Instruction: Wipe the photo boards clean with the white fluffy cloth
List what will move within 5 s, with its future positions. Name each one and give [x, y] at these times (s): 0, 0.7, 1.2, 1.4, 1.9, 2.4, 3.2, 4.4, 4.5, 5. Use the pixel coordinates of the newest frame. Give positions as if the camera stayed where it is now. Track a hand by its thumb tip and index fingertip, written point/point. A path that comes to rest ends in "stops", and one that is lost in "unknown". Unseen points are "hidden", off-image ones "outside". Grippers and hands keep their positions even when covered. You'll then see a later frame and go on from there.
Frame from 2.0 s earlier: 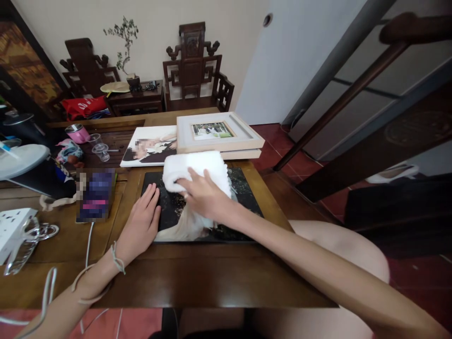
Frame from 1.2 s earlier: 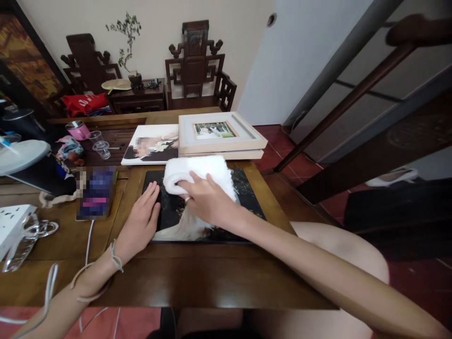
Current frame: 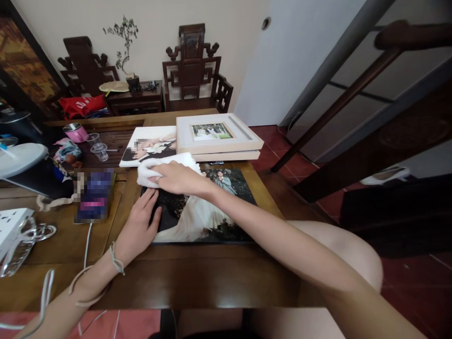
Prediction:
white fluffy cloth: [168, 169] [253, 214] [241, 174] [233, 172] [255, 248] [228, 178] [209, 170] [202, 193] [205, 215] [200, 180]
right hand: [154, 179]/[149, 178] [270, 252]/[247, 248] [235, 177]/[222, 177] [235, 184]/[225, 189] [297, 293]/[255, 281] [225, 200]/[211, 196] [207, 185]/[195, 188] [197, 224]/[180, 217] [209, 256]/[187, 251] [194, 198]/[182, 199]

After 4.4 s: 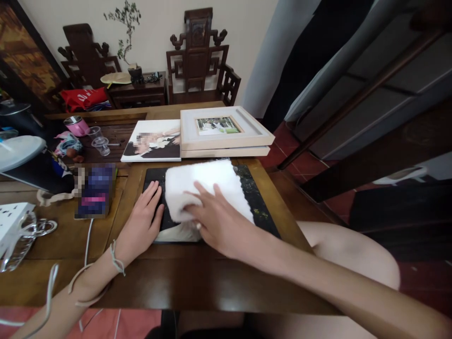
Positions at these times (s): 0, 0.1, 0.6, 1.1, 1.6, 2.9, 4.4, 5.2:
white fluffy cloth: [206, 191] [210, 215] [205, 178] [205, 221] [173, 166] [243, 172] [233, 250] [214, 224]
right hand: [200, 223]/[183, 216] [214, 258]/[190, 252] [198, 196]/[185, 197] [219, 252]/[200, 258] [158, 176]/[152, 174] [237, 176]/[230, 181] [256, 304]/[217, 301] [214, 272]/[188, 260]

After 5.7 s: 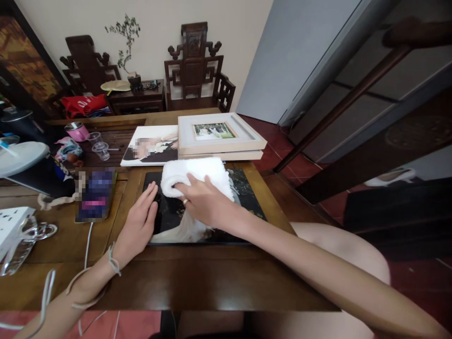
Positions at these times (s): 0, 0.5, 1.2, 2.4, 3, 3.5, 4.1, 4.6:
white fluffy cloth: [196, 180] [208, 219] [172, 167] [235, 174] [211, 187] [205, 237] [182, 180] [248, 213]
left hand: [157, 203]/[158, 185] [162, 206]/[162, 188] [164, 210]/[166, 193] [165, 208]/[166, 191] [165, 208]/[164, 189] [161, 208]/[163, 190] [139, 191]/[142, 176] [121, 179]/[135, 177]
right hand: [188, 197]/[175, 192] [221, 250]/[201, 252] [158, 175]/[157, 177] [232, 192]/[217, 191] [211, 204]/[194, 203] [206, 290]/[181, 277] [172, 202]/[159, 194] [251, 244]/[237, 243]

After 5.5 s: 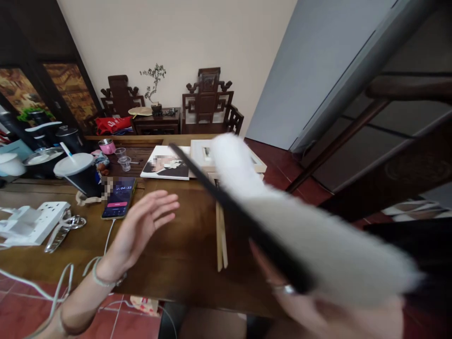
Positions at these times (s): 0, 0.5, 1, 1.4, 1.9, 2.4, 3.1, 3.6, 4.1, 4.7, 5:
white fluffy cloth: hidden hidden [287, 216] [253, 223] [253, 227] [237, 191] [239, 195] [263, 252] [237, 189] [250, 212] [251, 214]
dark wedding photo board with white back and stand: [236, 214] [259, 213] [216, 227] [211, 218] [210, 213] stops
left hand: [158, 201]/[168, 196] [183, 208]/[189, 210] [168, 202]/[169, 211] [177, 210]/[166, 204] [175, 215]/[173, 201] [179, 212]/[175, 195] [179, 212]/[175, 198] [180, 211]/[176, 195] [179, 210]/[176, 195] stops

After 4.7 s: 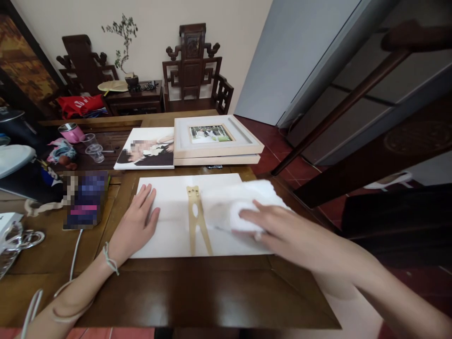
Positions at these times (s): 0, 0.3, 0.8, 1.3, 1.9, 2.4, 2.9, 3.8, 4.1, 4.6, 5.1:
white fluffy cloth: [246, 207] [246, 207] [235, 200] [230, 253] [195, 194] [195, 210] [180, 244] [224, 179] [257, 223] [231, 177] [262, 251]
right hand: [260, 229]/[240, 231] [242, 224]/[227, 226] [240, 219]/[224, 221] [246, 298]/[213, 301] [183, 218]/[170, 211] [184, 236]/[167, 229] [168, 280]/[151, 277] [205, 175]/[206, 181] [276, 255]/[249, 253] [235, 189]/[225, 194] [290, 291]/[256, 291]

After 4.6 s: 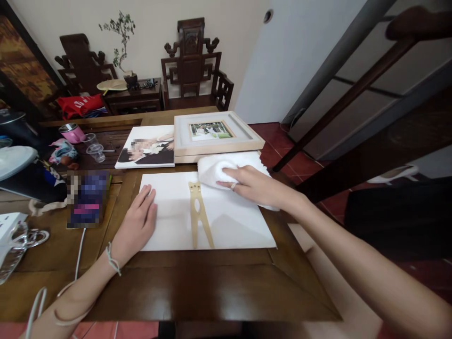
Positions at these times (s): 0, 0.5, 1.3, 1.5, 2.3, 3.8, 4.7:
white fluffy cloth: [232, 173] [263, 247] [266, 259] [251, 217] [220, 232] [199, 246] [184, 240]
right hand: [235, 186]/[225, 191] [292, 285]/[258, 285] [292, 305]/[262, 303] [268, 239]/[242, 231] [239, 266]/[209, 266] [178, 293]/[168, 280] [177, 275]/[164, 275]

